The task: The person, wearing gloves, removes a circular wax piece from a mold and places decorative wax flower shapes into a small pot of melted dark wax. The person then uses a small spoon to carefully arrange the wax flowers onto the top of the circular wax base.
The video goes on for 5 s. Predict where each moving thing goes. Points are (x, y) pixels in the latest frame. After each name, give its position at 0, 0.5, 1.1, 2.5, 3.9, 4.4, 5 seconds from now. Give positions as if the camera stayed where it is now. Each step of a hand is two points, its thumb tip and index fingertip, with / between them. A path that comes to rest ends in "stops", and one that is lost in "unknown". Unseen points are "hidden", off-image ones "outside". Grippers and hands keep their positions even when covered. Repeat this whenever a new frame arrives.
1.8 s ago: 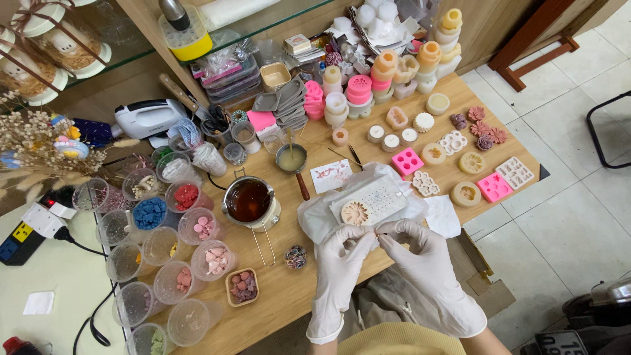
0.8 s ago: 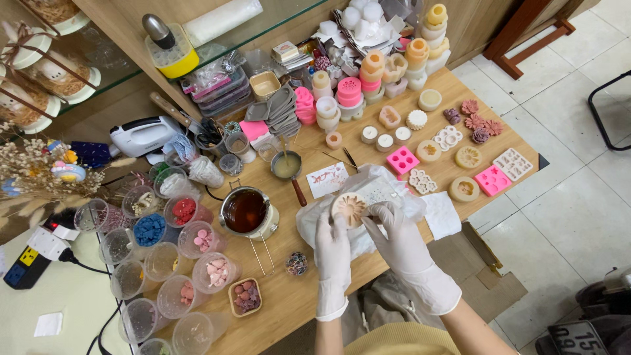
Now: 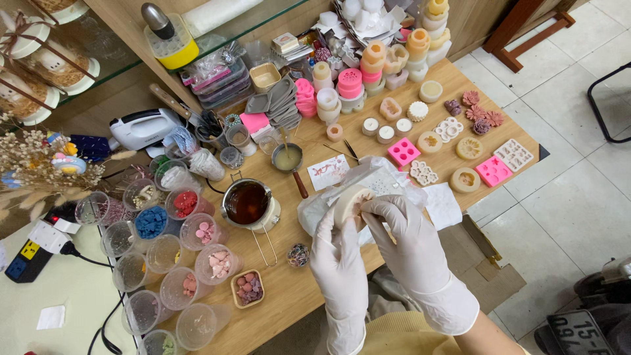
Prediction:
round cream silicone flower mold: (352, 208) (356, 208) (358, 207) (371, 204) (368, 215) (391, 218) (396, 218)
left hand: (349, 224)/(339, 204) (351, 226)/(340, 205) (356, 228)/(343, 208) (366, 221)/(361, 201) (355, 227)/(358, 198) (396, 244)/(373, 205) (408, 246)/(382, 204)
right hand: (367, 221)/(370, 207) (368, 215)/(400, 209) (369, 216)/(401, 213) (374, 207)/(406, 210) (377, 227)/(381, 210) (393, 228)/(397, 212) (396, 225)/(399, 210)

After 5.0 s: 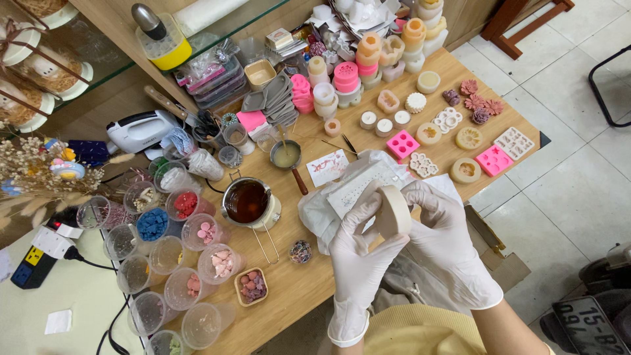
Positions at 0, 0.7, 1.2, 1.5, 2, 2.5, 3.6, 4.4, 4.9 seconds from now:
round cream silicone flower mold: (391, 212) (366, 209) (365, 206) (366, 208) (368, 211) (372, 200) (351, 203) (348, 203) (344, 199)
small metal spoon: (266, 200) (266, 200) (266, 200) (266, 200) (266, 200) (266, 200) (266, 200) (266, 200) (253, 206)
candle wick with metal tab: hidden (369, 209) (363, 203) (362, 205) (367, 207) (371, 195) hidden hidden hidden
left hand: (405, 240)/(378, 199) (358, 215)/(361, 194) (357, 218)/(359, 200) (360, 224)/(361, 203) (361, 226)/(359, 202) (343, 211)/(359, 204) (347, 205)/(339, 193) (277, 235)/(255, 233) (252, 232)/(267, 227)
right hand: (393, 220)/(396, 204) (368, 248)/(382, 179) (367, 236)/(374, 186) (367, 237)/(373, 189) (370, 237)/(373, 191) (371, 228)/(380, 178) (352, 219)/(354, 191) (342, 201)/(340, 181) (259, 196)/(261, 188)

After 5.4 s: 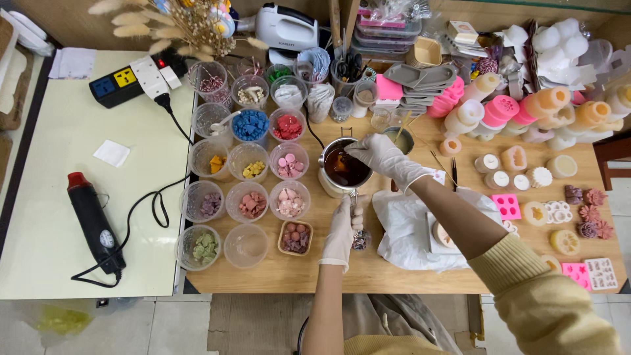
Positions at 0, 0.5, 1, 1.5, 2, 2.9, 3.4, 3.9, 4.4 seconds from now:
small metal spoon: (341, 163) (346, 159) (349, 163) (349, 161) (346, 175) (359, 170) (361, 160) (353, 156) (352, 155)
left hand: (345, 195)/(365, 198) (346, 193)/(366, 196) (346, 192)/(365, 196) (345, 192)/(366, 196) (346, 192)/(366, 197) (363, 194)/(378, 206) (341, 196)/(351, 216) (339, 191)/(344, 209) (339, 184)/(343, 210)
right hand: (352, 155)/(349, 149) (352, 155)/(352, 154) (351, 155)/(357, 153) (353, 159)/(356, 156) (354, 164)/(355, 161) (363, 165)/(364, 159) (363, 161)/(361, 155) (365, 156)/(362, 148) (365, 157)/(358, 149)

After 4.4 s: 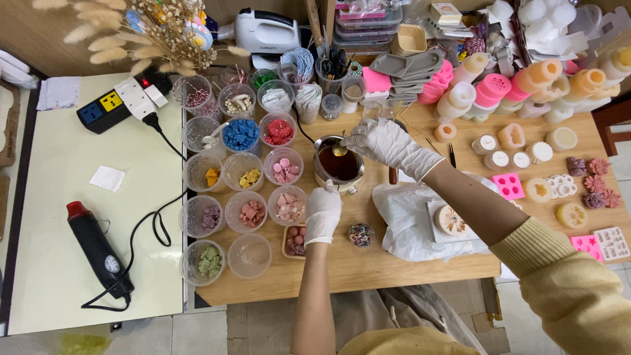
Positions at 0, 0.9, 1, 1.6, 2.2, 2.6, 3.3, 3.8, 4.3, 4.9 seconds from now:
steel melting pot with wire handle: (338, 161) (338, 159) (338, 159) (336, 160) (337, 161) (337, 161) (337, 160) (340, 165) (342, 164) (355, 170)
small metal spoon: (340, 149) (341, 149) (341, 149) (340, 150) (340, 150) (341, 150) (340, 150) (341, 151) (343, 145) (362, 156)
left hand: (330, 179)/(337, 205) (328, 175)/(329, 194) (328, 174)/(328, 193) (327, 179)/(335, 204) (328, 177)/(328, 196) (329, 176)/(329, 194) (328, 176)/(328, 195) (330, 186)/(340, 211) (334, 190)/(346, 211) (339, 202)/(352, 225)
right hand: (353, 149)/(345, 142) (355, 151)/(345, 144) (355, 152)/(345, 145) (354, 152)/(346, 146) (354, 153)/(344, 145) (355, 153)/(344, 145) (357, 153)/(344, 146) (360, 154)/(345, 146) (363, 149)/(353, 138) (385, 165)/(378, 150)

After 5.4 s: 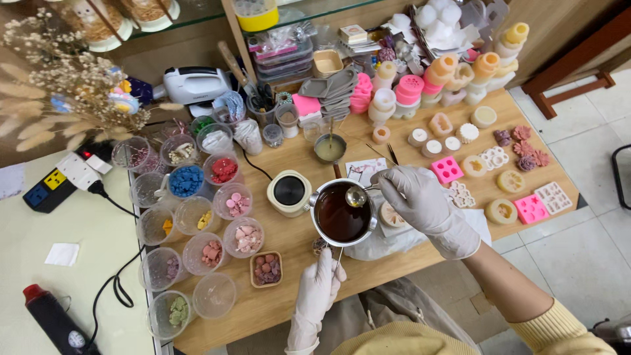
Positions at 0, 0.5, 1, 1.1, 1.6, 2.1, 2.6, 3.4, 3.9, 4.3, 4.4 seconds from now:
steel melting pot with wire handle: (343, 212) (380, 220) (396, 219) (398, 219) (393, 217) (373, 209) (358, 212) (351, 214) stops
small metal spoon: (358, 196) (393, 215) (408, 222) (407, 221) (406, 219) (394, 207) (401, 207) (403, 206) stops
left hand: (323, 251)/(339, 279) (359, 261)/(374, 292) (374, 261)/(388, 291) (375, 260)/(390, 291) (373, 257)/(386, 287) (355, 246)/(368, 275) (342, 245)/(355, 273) (334, 248)/(349, 276) stops
right hand: (381, 185)/(378, 182) (412, 204)/(413, 202) (428, 205)/(427, 203) (430, 203)/(427, 202) (430, 196)/(430, 199) (418, 185)/(416, 187) (427, 184)/(423, 186) (423, 194)/(423, 193) (418, 204)/(420, 200) (417, 214)/(417, 208) (422, 203)/(422, 200)

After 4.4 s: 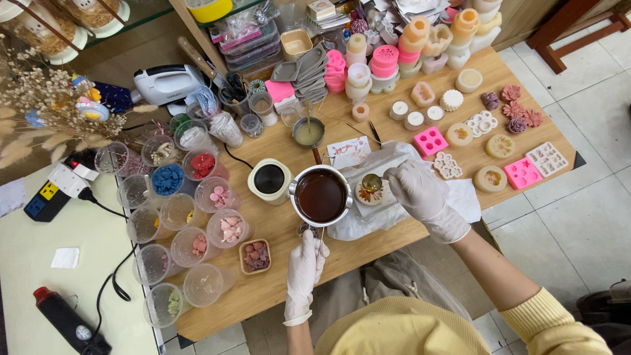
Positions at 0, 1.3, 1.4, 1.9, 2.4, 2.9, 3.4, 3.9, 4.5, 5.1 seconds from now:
steel melting pot with wire handle: (320, 195) (340, 191) (340, 191) (339, 191) (329, 195) (322, 195) (321, 195) (325, 194) (346, 194) (349, 193)
small metal spoon: (373, 182) (352, 189) (353, 190) (354, 187) (366, 184) (372, 186) (373, 182) (374, 180) (357, 185) (358, 189)
left hand: (306, 231)/(325, 255) (320, 229)/(339, 254) (321, 229)/(339, 254) (321, 227)/(339, 253) (314, 230)/(332, 255) (309, 231)/(326, 255) (306, 231)/(326, 255) (311, 231)/(329, 255) (326, 231)/(344, 256) (329, 228)/(347, 255)
right hand: (388, 179)/(387, 176) (370, 169)/(372, 171) (372, 167)/(373, 170) (376, 159)/(375, 163) (392, 157)/(388, 161) (394, 166)/(392, 168) (387, 180)/(387, 176) (394, 168)/(393, 167) (369, 173)/(374, 173) (383, 162)/(382, 165)

